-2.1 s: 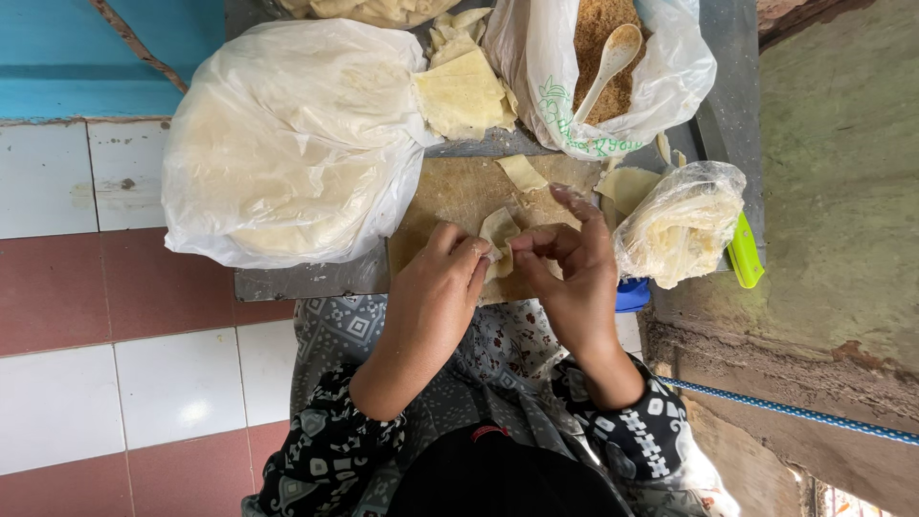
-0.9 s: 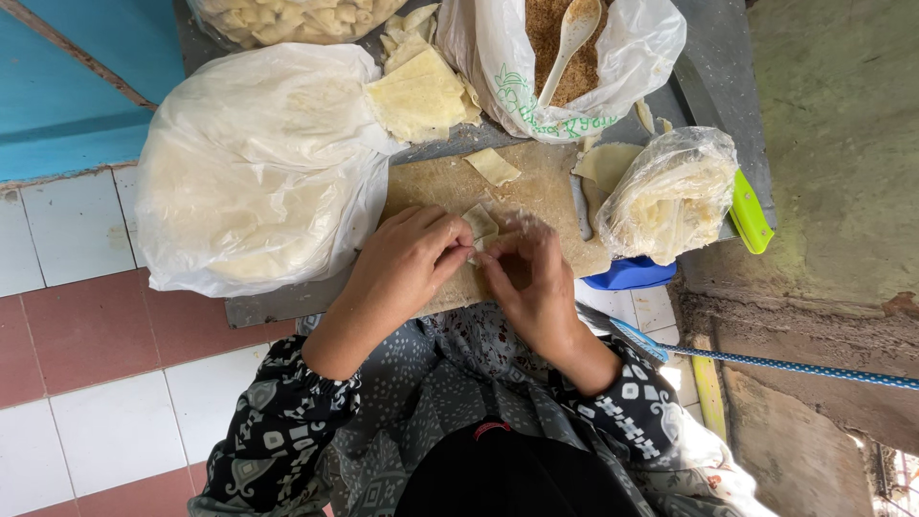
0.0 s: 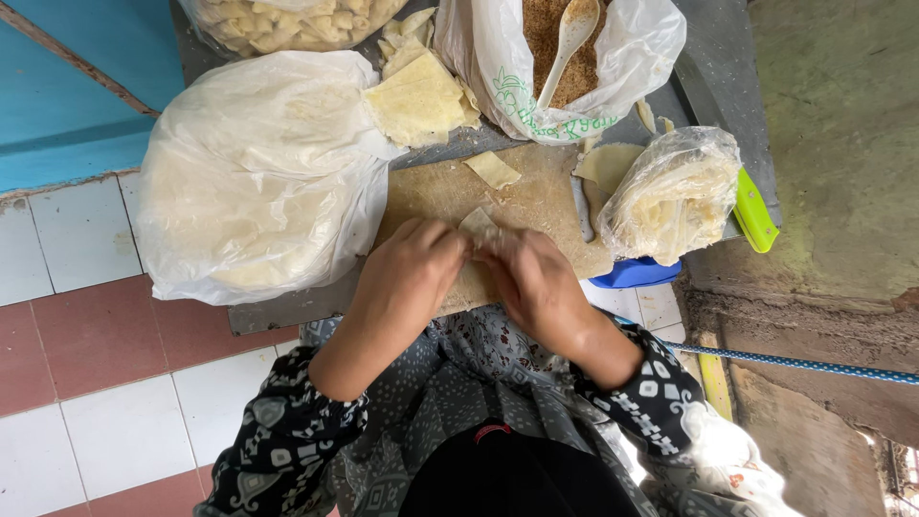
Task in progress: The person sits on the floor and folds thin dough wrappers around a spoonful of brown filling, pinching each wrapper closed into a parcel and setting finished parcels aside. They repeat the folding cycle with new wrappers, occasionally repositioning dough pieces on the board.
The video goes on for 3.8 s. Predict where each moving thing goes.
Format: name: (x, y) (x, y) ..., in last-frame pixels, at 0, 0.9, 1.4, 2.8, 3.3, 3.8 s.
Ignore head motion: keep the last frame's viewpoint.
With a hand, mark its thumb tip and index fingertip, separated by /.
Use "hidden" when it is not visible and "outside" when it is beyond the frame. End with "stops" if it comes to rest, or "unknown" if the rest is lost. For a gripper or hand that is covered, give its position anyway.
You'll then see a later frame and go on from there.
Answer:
left hand: (463, 255)/(463, 241) (459, 257)/(472, 229) (467, 253)/(471, 229) (389, 219)/(360, 184) (408, 175)/(401, 152) (394, 141)/(400, 130)
right hand: (485, 261)/(489, 241) (484, 251)/(496, 224) (487, 250)/(496, 220) unknown

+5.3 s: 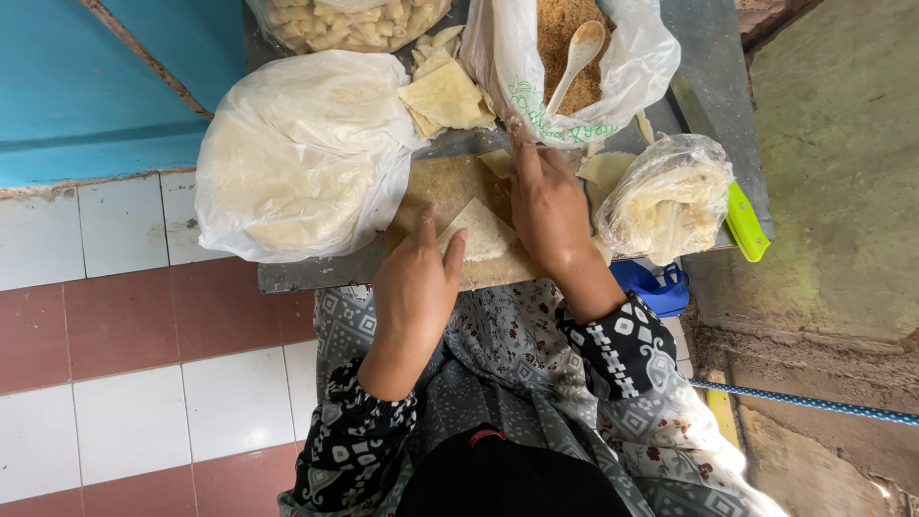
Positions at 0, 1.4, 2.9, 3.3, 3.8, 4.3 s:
cream plastic spoon: (577, 60) (577, 60) (577, 60) (579, 58) (614, 80) (586, 81)
small dough strip: (498, 164) hidden (475, 251) (486, 248) stops
left hand: (459, 230)/(432, 207) (466, 243)/(456, 237) (461, 249)/(432, 232) (460, 247)/(450, 233) (457, 248)/(443, 235) (457, 252)/(444, 251)
right hand: (520, 170)/(520, 113) (514, 241)/(538, 169) (514, 241)/(478, 200) (573, 123)/(553, 109) (614, 65)/(607, 57) (631, 62)/(619, 62)

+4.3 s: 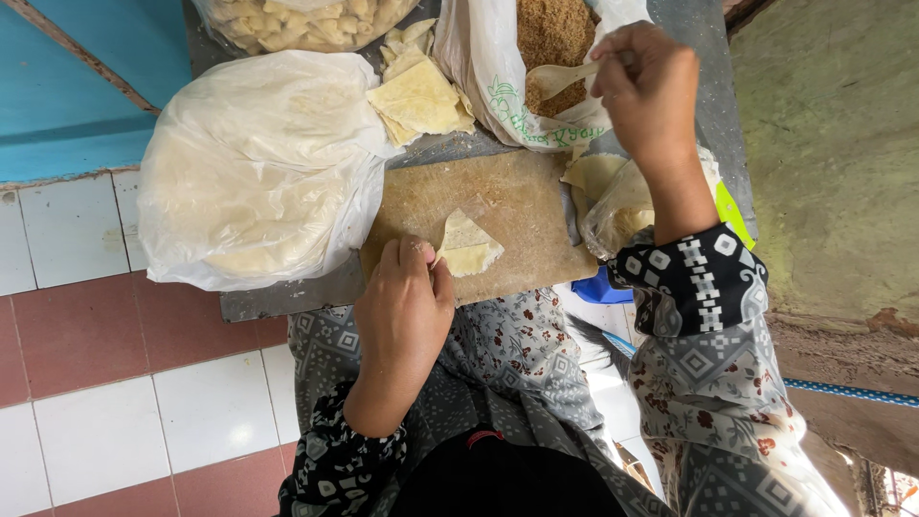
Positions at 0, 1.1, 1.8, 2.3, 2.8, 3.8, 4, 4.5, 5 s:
cream plastic spoon: (567, 76) (570, 96) (514, 218) (477, 261) (548, 85) stops
left hand: (438, 263)/(424, 263) (431, 263)/(422, 238) (438, 258)/(426, 234) (445, 259)/(434, 238) (455, 257)/(447, 226) (459, 261)/(454, 236) (457, 270)/(458, 247) (454, 276)/(451, 254) (459, 273)/(457, 257)
right hand: (613, 57)/(601, 56) (624, 75)/(611, 77) (571, 200)/(562, 198) (519, 314)/(510, 306) (569, 119)/(560, 105) (480, 249)/(482, 235) (491, 262)/(477, 240) (482, 283)/(478, 258) (479, 251)/(497, 250)

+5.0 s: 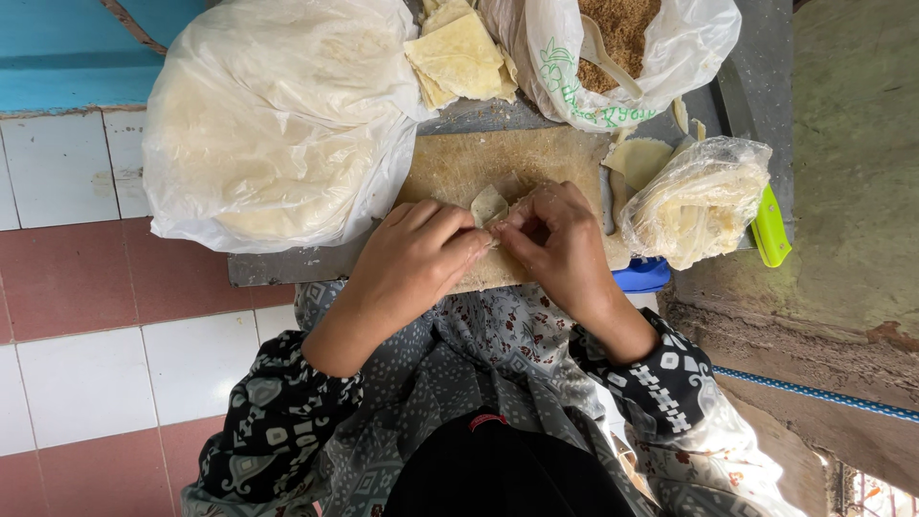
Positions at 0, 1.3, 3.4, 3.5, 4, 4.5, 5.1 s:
thin dough wrapper: (457, 57) (457, 57) (457, 57) (457, 57) (446, 47) (466, 62) (614, 34)
left hand: (482, 253)/(481, 236) (475, 241)/(473, 222) (368, 218)/(359, 176) (373, 213)/(368, 172) (442, 128)/(443, 78) (453, 77)/(463, 64) (478, 93)/(457, 62)
right hand: (503, 232)/(522, 232) (493, 248)/(497, 223) outside (484, 20)/outside (463, 45)/(470, 39) (492, 44)/(483, 45) (626, 67)/(629, 58)

